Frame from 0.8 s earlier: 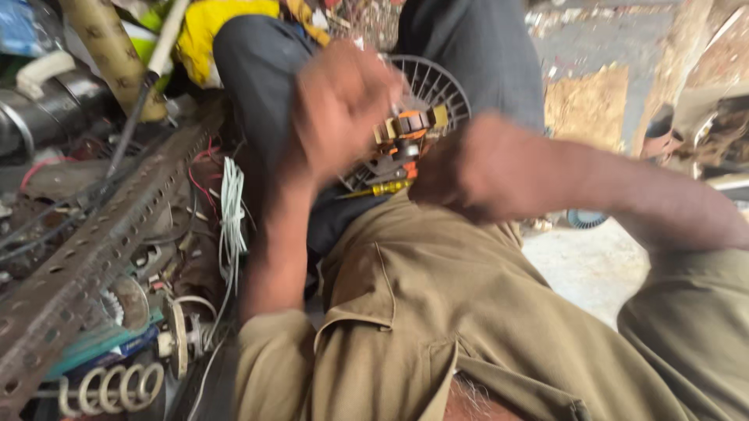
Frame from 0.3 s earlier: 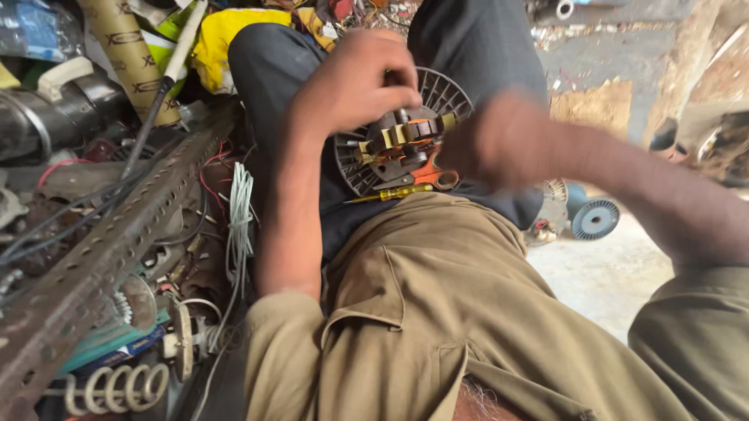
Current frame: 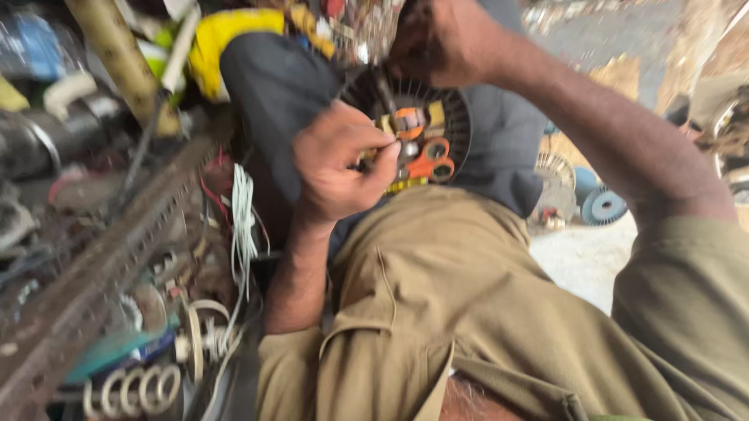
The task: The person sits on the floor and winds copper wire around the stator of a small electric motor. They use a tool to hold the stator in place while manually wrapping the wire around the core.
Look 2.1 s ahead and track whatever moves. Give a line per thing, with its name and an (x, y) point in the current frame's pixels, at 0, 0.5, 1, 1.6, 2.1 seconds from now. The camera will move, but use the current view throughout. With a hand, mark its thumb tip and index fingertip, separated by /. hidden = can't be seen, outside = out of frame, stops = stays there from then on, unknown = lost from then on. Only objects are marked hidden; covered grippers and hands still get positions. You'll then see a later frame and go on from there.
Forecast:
thin copper wire: (405, 120) (406, 143) (407, 129) (407, 128) (402, 134)
left hand: (387, 142)/(377, 145) (398, 178)/(391, 168) (387, 128)/(377, 132) (409, 160)/(410, 151) (403, 102)/(401, 96)
right hand: (419, 86)/(405, 73) (417, 124)/(393, 118) (446, 193)/(432, 179) (429, 181)/(421, 164) (450, 180)/(439, 171)

